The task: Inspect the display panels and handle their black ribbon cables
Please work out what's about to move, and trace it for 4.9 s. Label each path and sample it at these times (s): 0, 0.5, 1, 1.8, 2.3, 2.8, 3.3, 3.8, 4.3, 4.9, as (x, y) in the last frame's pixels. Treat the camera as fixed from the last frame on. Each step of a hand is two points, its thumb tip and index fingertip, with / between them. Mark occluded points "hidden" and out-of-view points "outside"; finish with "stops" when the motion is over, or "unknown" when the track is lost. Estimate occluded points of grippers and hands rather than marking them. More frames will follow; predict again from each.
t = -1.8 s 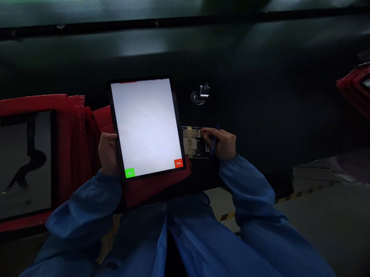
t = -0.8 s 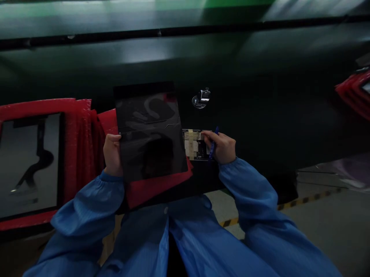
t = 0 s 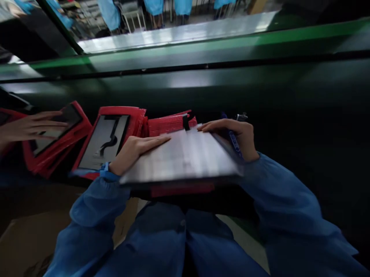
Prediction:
display panel with black ribbon cable: (182, 158) (176, 193) (178, 156) (180, 153) (179, 153) (180, 153) (179, 153) (180, 154) (169, 161) (107, 147)
red bubble-wrap sleeve: (173, 127) (173, 127) (173, 127) (173, 127) (173, 127) (173, 127) (173, 127) (180, 153) (172, 159) (112, 148)
blue pen: (234, 142) (223, 139) (241, 147) (217, 160) (218, 162) (215, 163) (213, 162) (224, 160) (221, 159) (221, 157)
orange flex connector cable: hidden hidden (215, 149) (200, 154) (198, 156) (199, 157) (198, 156) (204, 149) (202, 150) (200, 148)
left hand: (157, 148)/(166, 142) (155, 163)/(171, 165) (148, 149)/(165, 139) (196, 156)/(195, 155) (190, 156)/(191, 155) (193, 158)/(194, 158) (196, 158)/(195, 158) (154, 156)/(151, 161) (152, 155)/(150, 156) (87, 137)/(86, 137)
right hand: (203, 130)/(203, 131) (205, 134)/(203, 114) (214, 138)/(227, 141) (199, 154)/(211, 159) (197, 156)/(211, 161) (198, 158)/(208, 159) (197, 158)/(207, 161) (204, 151)/(215, 155) (200, 150)/(212, 155) (200, 149)/(207, 150)

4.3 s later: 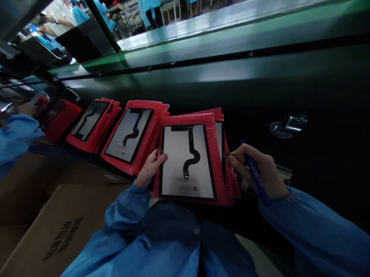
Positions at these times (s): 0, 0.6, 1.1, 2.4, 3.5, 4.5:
display panel with black ribbon cable: (187, 162) (129, 139) stops
display panel with black ribbon cable: (220, 146) (220, 146) (199, 153) (197, 153) (198, 150) (207, 149)
red bubble-wrap sleeve: (190, 160) (133, 140) (131, 134) stops
blue pen: (254, 171) (254, 168) (230, 182) (244, 164) (237, 166) (240, 166)
orange flex connector cable: (228, 155) (227, 153) (206, 155) (215, 153) (220, 152) (216, 152)
left hand: (169, 153)/(168, 153) (114, 127)/(113, 127) (196, 136)/(203, 129) (196, 140)/(202, 142) (212, 147)/(207, 150) (201, 146)/(207, 148)
right hand: (226, 156)/(241, 164) (226, 155)/(235, 157) (189, 165)/(202, 175) (217, 160)/(233, 159) (211, 151)/(213, 152) (215, 149)/(214, 153)

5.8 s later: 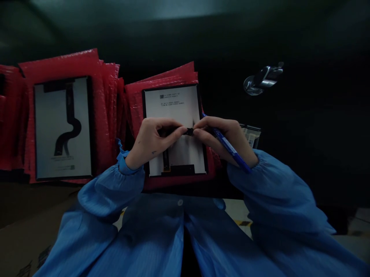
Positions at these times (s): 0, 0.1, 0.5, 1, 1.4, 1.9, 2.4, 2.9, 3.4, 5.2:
display panel with black ribbon cable: (175, 131) (175, 130) (174, 131) (174, 135) (175, 134) (224, 179) (193, 92) (171, 104) (175, 102) (187, 111)
blue pen: (227, 144) (227, 143) (224, 146) (225, 143) (203, 176) (233, 203) (276, 188) (268, 143) (278, 139) (283, 131)
orange flex connector cable: (196, 132) (196, 131) (194, 135) (196, 132) (202, 123) (247, 129) hidden hidden hidden hidden
clear protective film: hidden hidden hidden hidden hidden hidden (193, 92) (171, 104) (175, 102) (189, 89)
left hand: (188, 128)/(186, 132) (188, 129)/(187, 132) (188, 132)/(187, 136) (179, 124)/(178, 123) (153, 160)/(145, 170) (196, 170)/(191, 164) (129, 65)/(160, 66) (132, 86)/(147, 85) (135, 88)/(157, 92) (147, 103)/(161, 109)
right hand: (192, 132)/(192, 135) (190, 132)/(191, 136) (191, 134)/(191, 137) (196, 129)/(194, 126) (187, 172)/(181, 154) (203, 172)/(207, 144) (249, 157)/(238, 138) (252, 128)/(245, 127) (266, 115)/(256, 113) (215, 110)/(226, 119)

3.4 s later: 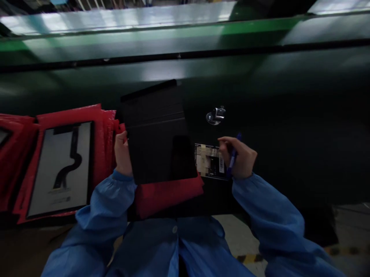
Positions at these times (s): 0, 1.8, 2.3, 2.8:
display panel with black ribbon cable: (158, 135) (166, 141) (166, 141) (186, 161)
blue pen: (234, 155) (203, 152) (211, 170) (245, 114)
clear protective film: (158, 135) (160, 133) (159, 167) (179, 144)
left hand: (129, 128)/(144, 129) (138, 137)/(148, 141) (137, 138)/(135, 146) (155, 149)/(160, 158)
right hand: (221, 139)/(216, 138) (173, 143)/(181, 147) (192, 186)/(209, 197) (193, 101)/(206, 108)

